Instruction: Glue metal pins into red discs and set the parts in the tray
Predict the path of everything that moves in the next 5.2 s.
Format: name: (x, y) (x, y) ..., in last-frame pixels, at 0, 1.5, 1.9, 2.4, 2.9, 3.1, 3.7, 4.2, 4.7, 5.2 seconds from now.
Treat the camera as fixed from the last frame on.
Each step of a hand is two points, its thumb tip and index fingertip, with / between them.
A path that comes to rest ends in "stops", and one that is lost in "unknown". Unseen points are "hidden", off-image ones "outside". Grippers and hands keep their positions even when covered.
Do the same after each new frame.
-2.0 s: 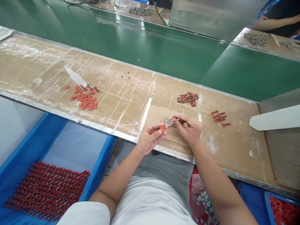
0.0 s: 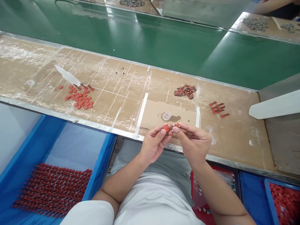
red disc: (166, 129) (166, 129) (166, 131) (170, 132) (170, 132) (170, 132) stops
red and metal pin: (176, 126) (172, 128) (171, 129) (177, 132) (177, 132) (177, 132) stops
left hand: (165, 131)/(166, 125) (166, 132)/(164, 127) (167, 133)/(164, 127) (171, 136)/(168, 129) (172, 138)/(169, 129) (172, 137)/(169, 129) (172, 138)/(170, 129) (171, 137)/(168, 133) (173, 140)/(170, 136) (174, 139)/(170, 135)
right hand: (173, 131)/(178, 124) (170, 133)/(175, 127) (170, 134)/(174, 128) (173, 136)/(179, 130) (173, 136)/(179, 131) (173, 136)/(179, 130) (173, 136)/(180, 130) (173, 137)/(179, 132) (174, 137)/(180, 135) (174, 136)/(182, 132)

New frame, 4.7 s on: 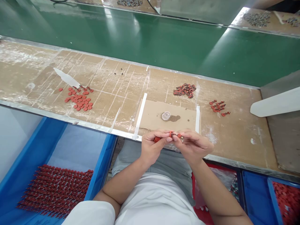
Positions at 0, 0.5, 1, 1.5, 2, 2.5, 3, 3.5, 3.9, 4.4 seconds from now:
red disc: (171, 134) (171, 133) (172, 133) (173, 134) (174, 141) (176, 143) (178, 144) (179, 144) (198, 132) (233, 122)
red and metal pin: (178, 135) (179, 133) (179, 132) (180, 132) (180, 136) (181, 136) (183, 137) (184, 138) (203, 128) (240, 121)
small bunch of red discs: (157, 139) (157, 139) (158, 138) (158, 137) (158, 140) (159, 141) (161, 141) (161, 141) (163, 139) (165, 138)
left hand: (172, 140)/(168, 136) (173, 139)/(169, 135) (173, 139)/(168, 134) (171, 137)/(169, 133) (174, 142)/(169, 138) (175, 145)/(170, 139) (176, 146)/(172, 141) (177, 146)/(172, 140) (172, 136)/(173, 135) (162, 126)/(172, 133)
right hand: (173, 137)/(179, 135) (173, 136)/(181, 132) (174, 135)/(181, 131) (175, 135)/(182, 130) (174, 141)/(180, 134) (176, 141)/(181, 133) (180, 142)/(183, 134) (178, 142)/(182, 135) (196, 132)/(200, 127) (231, 118)/(234, 117)

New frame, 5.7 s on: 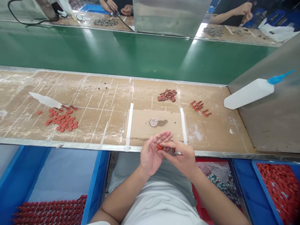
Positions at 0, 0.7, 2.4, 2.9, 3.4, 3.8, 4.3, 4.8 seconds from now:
red disc: (160, 147) (161, 145) (164, 145) (163, 145) (136, 132) (131, 129) stops
red and metal pin: hidden hidden hidden hidden (161, 101) (158, 104) (165, 106) (167, 108)
left hand: (152, 136)/(165, 132) (159, 140)/(163, 133) (167, 147)/(165, 141) (162, 145)/(167, 142) (134, 132)/(136, 127) (129, 130)/(132, 126) (131, 131)/(132, 126) (133, 131)/(133, 126)
right hand: (161, 152)/(162, 146) (165, 146)/(164, 143) (165, 144)/(167, 141) (163, 146)/(164, 135) (159, 104)/(161, 99) (156, 104)/(156, 103) (162, 107)/(161, 106) (167, 108)/(164, 108)

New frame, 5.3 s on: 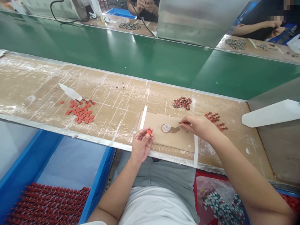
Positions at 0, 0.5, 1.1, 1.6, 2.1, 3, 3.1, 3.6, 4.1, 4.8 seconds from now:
red disc: (149, 132) (149, 131) (150, 132) (150, 133) (150, 133) (150, 133) (154, 134) (166, 140) stops
red and metal pin: (184, 122) (184, 124) (174, 121) (171, 123) (170, 125) (177, 122) (179, 123) (178, 136) (173, 140) (171, 141)
left hand: (149, 134)/(148, 129) (149, 134)/(148, 129) (151, 135)/(148, 129) (150, 135)/(149, 129) (150, 135)/(149, 129) (151, 135)/(149, 130) (154, 136)/(152, 131) (165, 142)/(164, 136) (165, 144)/(164, 138) (164, 145)/(163, 139)
right hand: (181, 124)/(181, 123) (182, 124)/(179, 123) (175, 123)/(176, 119) (171, 126)/(171, 122) (170, 125)/(169, 123) (177, 122)/(179, 118) (180, 122)/(181, 120) (175, 140)/(180, 133) (171, 145)/(176, 139) (169, 146)/(173, 139)

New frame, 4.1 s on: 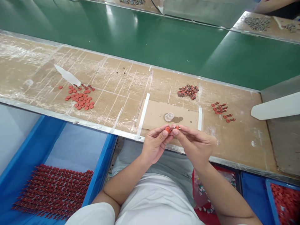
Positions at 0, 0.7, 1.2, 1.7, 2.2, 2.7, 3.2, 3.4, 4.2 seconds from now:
red disc: (168, 129) (167, 130) (166, 130) (167, 131) (170, 134) (172, 134) (172, 133) stops
red and metal pin: (177, 128) (174, 129) (173, 130) (173, 130) (177, 134) (179, 135) (178, 135) (177, 134) (178, 132)
left hand: (167, 131)/(167, 126) (166, 132)/(165, 127) (166, 133)/(165, 128) (167, 133)/(166, 128) (172, 139)/(170, 131) (173, 139)/(171, 131) (173, 138)/(170, 129) (173, 137)/(169, 131) (172, 136)/(168, 132)
right hand: (174, 134)/(179, 127) (172, 134)/(177, 127) (171, 134)/(175, 128) (171, 135)/(175, 129) (174, 139)/(179, 134) (175, 139)/(181, 135) (175, 139)/(180, 135) (174, 139)/(180, 134) (174, 136)/(179, 131)

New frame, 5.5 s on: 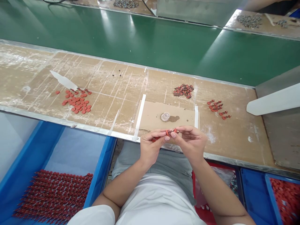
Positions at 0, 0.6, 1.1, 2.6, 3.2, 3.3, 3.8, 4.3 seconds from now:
red disc: (168, 133) (169, 140) (172, 147) (228, 123) stops
red and metal pin: (175, 131) (176, 135) (179, 142) (236, 123) (232, 120) stops
red disc: hidden hidden hidden (160, 136) (168, 138) (167, 139) (169, 139) (171, 138)
small bunch of red discs: (155, 139) (157, 140) (157, 144) (155, 140) (161, 142) (160, 144) (160, 146) hidden
left hand: (170, 139)/(165, 135) (170, 140)/(166, 136) (171, 146)/(168, 142) (158, 129)/(162, 128) (159, 126)/(172, 123) (158, 127)/(172, 123) (162, 132)/(174, 130) (170, 136)/(173, 130)
right hand: (171, 134)/(175, 129) (172, 140)/(177, 129) (172, 147)/(175, 132) (228, 123)/(235, 119) (192, 142)/(194, 135) (176, 148)/(176, 141) (171, 144)/(171, 135) (175, 143)/(175, 132)

